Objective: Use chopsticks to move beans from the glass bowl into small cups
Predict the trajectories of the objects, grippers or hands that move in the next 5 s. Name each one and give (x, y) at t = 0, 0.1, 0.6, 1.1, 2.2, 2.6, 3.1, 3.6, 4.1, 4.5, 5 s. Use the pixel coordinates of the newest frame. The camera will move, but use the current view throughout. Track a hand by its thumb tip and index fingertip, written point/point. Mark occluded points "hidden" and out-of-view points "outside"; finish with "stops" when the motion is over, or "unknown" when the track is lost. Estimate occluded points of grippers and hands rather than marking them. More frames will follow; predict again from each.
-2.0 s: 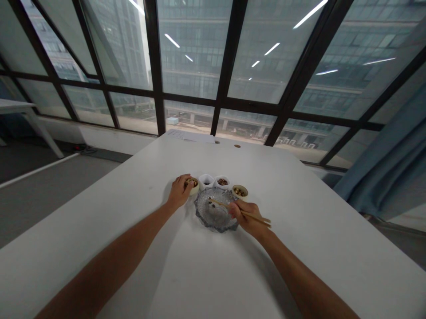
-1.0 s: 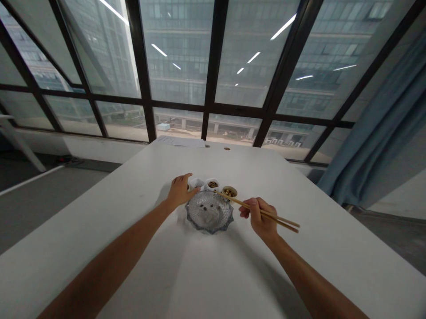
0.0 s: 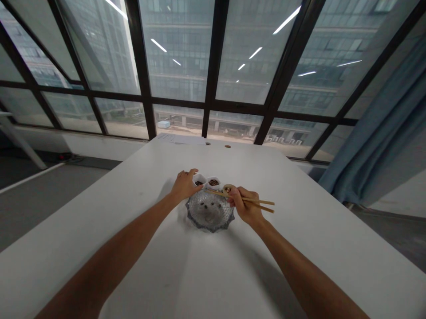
pair of wooden chopsticks: (240, 198) (239, 206) (230, 208) (229, 208) (244, 198) (251, 199) (221, 188) (239, 208) (234, 210) (235, 209) (233, 206)
small dark bean: hidden hidden hidden (203, 197) (212, 196) (214, 193) (199, 181) hidden hidden hidden hidden
left hand: (201, 186)/(199, 172) (201, 187)/(198, 173) (192, 188)/(190, 179) (189, 189)/(190, 183) stops
right hand: (230, 189)/(227, 200) (228, 197)/(228, 210) (219, 202)/(224, 215) (219, 201)/(224, 213) (246, 188)/(247, 198) (254, 186)/(248, 197) (212, 182)/(212, 189) (228, 199)/(230, 211) (221, 204)/(226, 217) (221, 204)/(226, 215) (220, 203)/(225, 212)

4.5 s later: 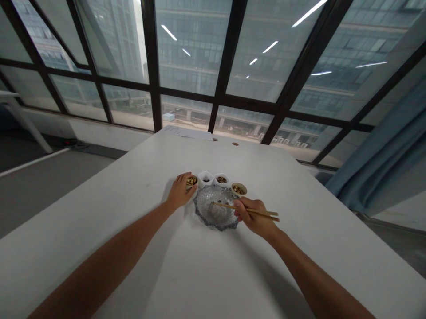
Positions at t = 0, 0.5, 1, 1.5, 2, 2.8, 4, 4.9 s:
pair of wooden chopsticks: (246, 209) (243, 206) (240, 196) (234, 191) (244, 195) (274, 205) (250, 191) (244, 214)
small dark bean: (213, 203) (213, 203) (213, 203) (213, 203) (209, 202) (226, 194) hidden hidden
left hand: (195, 185)/(194, 177) (195, 185)/(194, 177) (195, 185)/(194, 177) (195, 185)/(195, 178) (196, 186)/(195, 178) (207, 183)/(202, 169) (206, 183)/(206, 169) (197, 183)/(199, 179)
right hand: (232, 203)/(236, 215) (230, 201)/(234, 212) (228, 190)/(231, 201) (220, 190)/(226, 198) (237, 186)/(235, 197) (263, 193)/(256, 202) (242, 180)/(237, 191) (232, 205)/(237, 218)

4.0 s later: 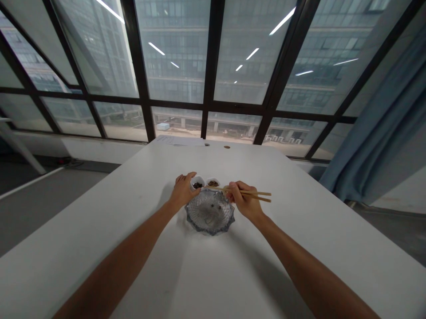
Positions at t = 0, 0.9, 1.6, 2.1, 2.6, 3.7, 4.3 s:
pair of wooden chopsticks: (238, 192) (234, 216) (234, 215) (231, 222) (237, 215) (242, 210) (252, 191)
left hand: (199, 189)/(197, 175) (189, 190)/(191, 185) stops
right hand: (229, 183)/(227, 194) (221, 208)/(229, 221) (223, 208)/(229, 219) (219, 214)/(224, 222) (224, 208)/(229, 217) (229, 202)/(236, 216) (253, 179)/(252, 191)

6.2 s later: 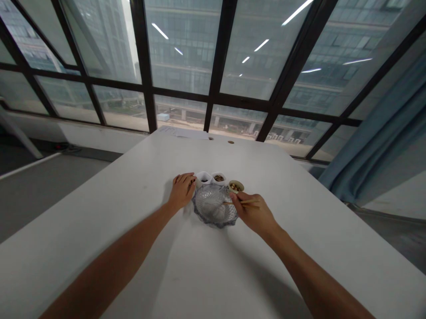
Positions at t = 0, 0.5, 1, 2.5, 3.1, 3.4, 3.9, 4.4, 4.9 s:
pair of wooden chopsticks: (242, 203) (242, 204) (237, 198) (227, 200) (257, 207) (272, 238) (283, 207) (253, 203) (245, 202)
left hand: (194, 183)/(197, 180) (194, 183)/(197, 180) (195, 182)/(197, 180) (195, 182)/(198, 180) (195, 182)/(198, 179) (206, 182)/(202, 170) (206, 181)/(206, 165) stops
right hand: (231, 193)/(234, 206) (226, 197)/(235, 209) (226, 192)/(229, 204) (215, 193)/(224, 207) (248, 197)/(243, 209) (263, 231)/(254, 229) (285, 192)/(268, 201) (244, 193)/(245, 208) (233, 196)/(239, 209)

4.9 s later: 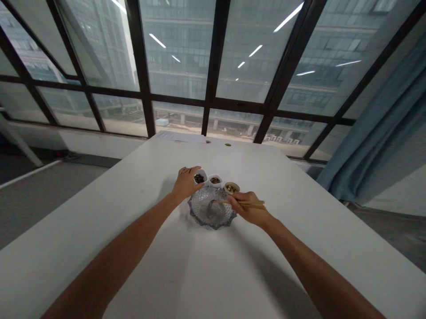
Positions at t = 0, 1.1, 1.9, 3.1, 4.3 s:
pair of wooden chopsticks: (240, 203) (233, 201) (237, 203) (259, 189) (241, 204)
right hand: (228, 197)/(234, 210) (221, 194)/(229, 207) (224, 196)/(232, 208) (260, 177)/(252, 189) (224, 204)/(237, 215)

